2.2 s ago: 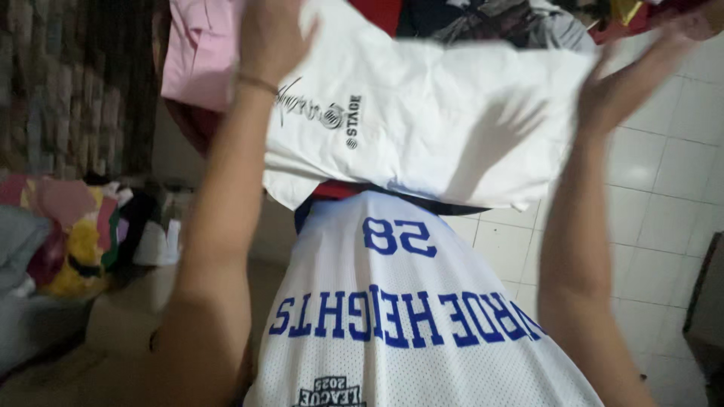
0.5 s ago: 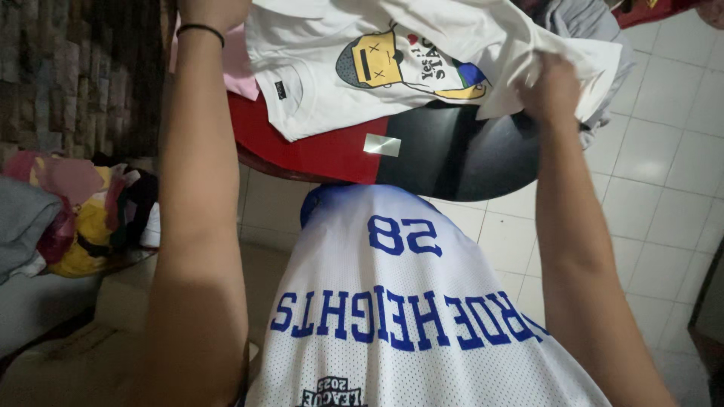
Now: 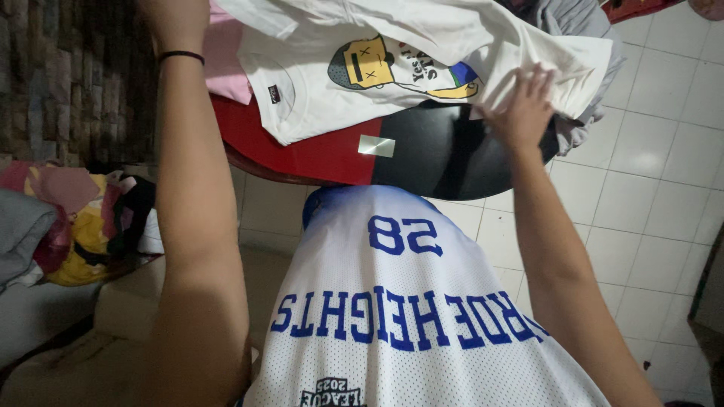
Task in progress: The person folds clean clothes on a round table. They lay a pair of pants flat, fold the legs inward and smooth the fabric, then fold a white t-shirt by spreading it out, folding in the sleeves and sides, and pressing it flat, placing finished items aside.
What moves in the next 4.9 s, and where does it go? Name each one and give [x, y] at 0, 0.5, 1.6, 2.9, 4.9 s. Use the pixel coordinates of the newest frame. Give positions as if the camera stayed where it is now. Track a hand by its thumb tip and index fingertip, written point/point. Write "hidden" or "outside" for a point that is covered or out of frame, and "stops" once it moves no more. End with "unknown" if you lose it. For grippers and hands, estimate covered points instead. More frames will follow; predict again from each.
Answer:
white printed t-shirt: [419, 59] [412, 57] [420, 107] [398, 104] outside
right hand: [475, 111]/[521, 68] [583, 81]/[581, 69] [593, 144]/[590, 138] [560, 138]/[575, 130] [696, 45]/[696, 33]

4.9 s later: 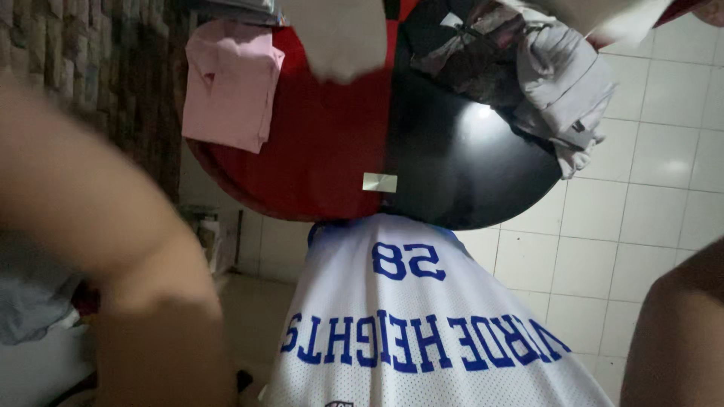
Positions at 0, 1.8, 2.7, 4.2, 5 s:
white printed t-shirt: [345, 32] [427, 121] [405, 139] [396, 136] [394, 119]
left hand: [145, 94]/[138, 61] [215, 165]/[207, 163] [243, 168]/[241, 171] [236, 168]/[239, 188] [277, 234]/[287, 229]
right hand: [674, 74]/[671, 64] [680, 217]/[665, 204] [526, 217]/[528, 217] [539, 214]/[538, 217] [510, 206]/[510, 210]

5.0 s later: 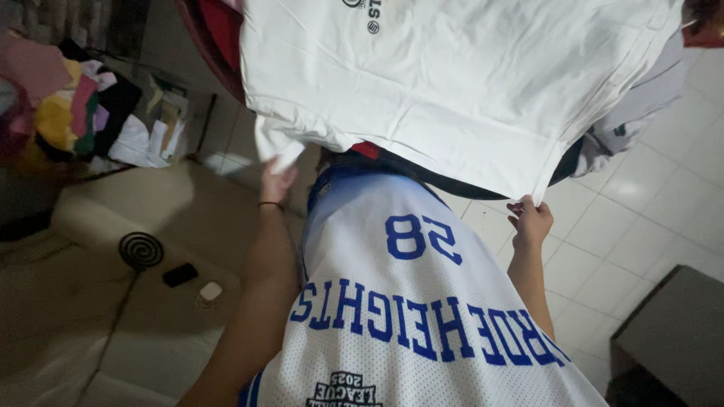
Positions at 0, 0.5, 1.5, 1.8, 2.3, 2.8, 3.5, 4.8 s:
white printed t-shirt: [447, 62] [436, 62] [475, 73] [478, 67] [478, 68] [472, 68] [472, 61] [471, 61]
left hand: [275, 153]/[286, 150] [249, 155]/[253, 159] [405, 146]/[406, 106] [420, 176]/[438, 123] [425, 173]/[440, 126] [409, 138]/[410, 102] [419, 133]/[428, 103] [414, 124]/[418, 86]
right hand: [528, 197]/[525, 200] [519, 199]/[521, 202] [488, 167]/[507, 148] [424, 183]/[442, 141] [433, 165]/[451, 133] [459, 152]/[472, 130] [452, 150]/[456, 131] [427, 137]/[442, 107]

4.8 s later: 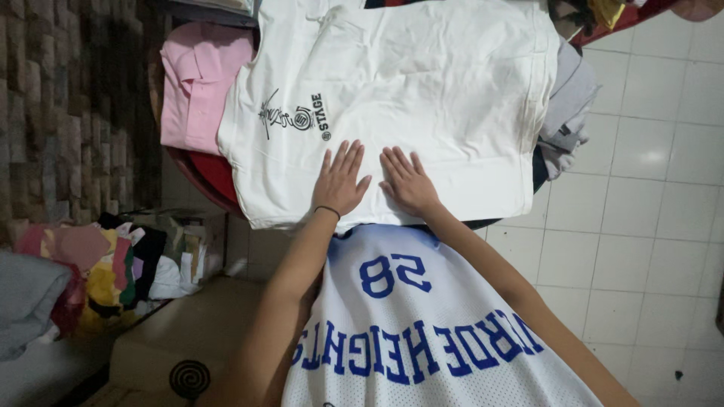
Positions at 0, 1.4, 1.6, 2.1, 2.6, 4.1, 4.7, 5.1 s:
left hand: [368, 177]/[360, 144] [338, 183]/[321, 152] [338, 183]/[321, 152] [307, 176]/[279, 152] [339, 191]/[329, 160] [385, 216]/[386, 165] [381, 224]/[389, 172] [379, 225]/[387, 171]
right hand: [385, 183]/[389, 153] [410, 194]/[407, 174] [412, 193]/[417, 167] [487, 179]/[514, 161] [402, 190]/[406, 160] [495, 167]/[522, 159] [522, 166]/[528, 169] [521, 184]/[524, 190]

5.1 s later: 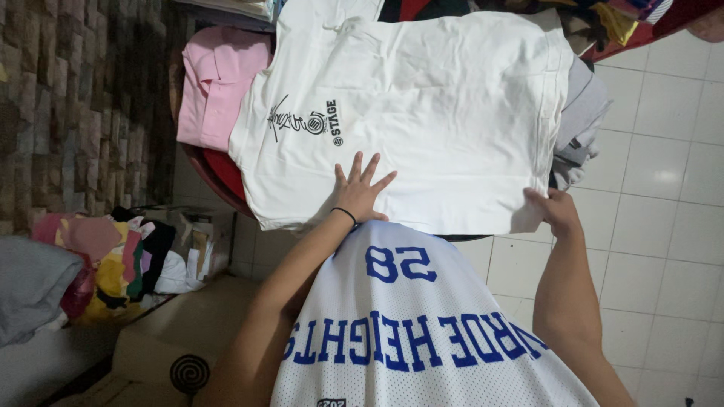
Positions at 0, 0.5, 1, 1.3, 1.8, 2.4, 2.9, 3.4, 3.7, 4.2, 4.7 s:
left hand: [386, 225]/[396, 172] [385, 215]/[391, 173] [389, 184]/[393, 173] [387, 206]/[396, 165] [363, 191]/[360, 162] [381, 198]/[377, 165] [333, 164]/[309, 137] [313, 156]/[293, 129] [373, 187]/[366, 154] [296, 186]/[267, 163] [309, 178]/[282, 157]
right hand: [529, 190]/[533, 196] [543, 187]/[540, 193] [551, 184]/[546, 191] [554, 188]/[555, 190] [416, 190]/[425, 161] [397, 202]/[400, 172] [463, 163]/[481, 142] [471, 146]/[492, 125] [401, 187]/[405, 159] [500, 176]/[525, 160] [458, 184]/[481, 158]

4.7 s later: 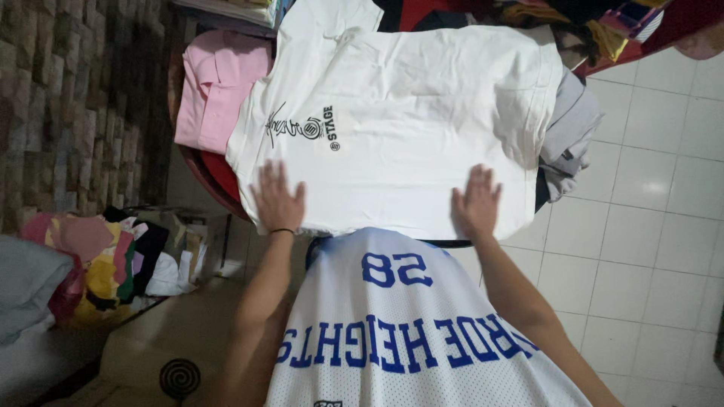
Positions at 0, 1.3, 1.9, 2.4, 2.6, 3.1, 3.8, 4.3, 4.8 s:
left hand: [304, 182]/[277, 160] [243, 175]/[233, 179] [243, 188]/[234, 189] [236, 187]/[227, 192] [239, 183]/[236, 188] [233, 181]/[230, 185] [241, 202]/[233, 200] [247, 208]/[235, 203] [244, 199]/[228, 190]
right hand: [452, 191]/[474, 166] [474, 189]/[501, 170] stops

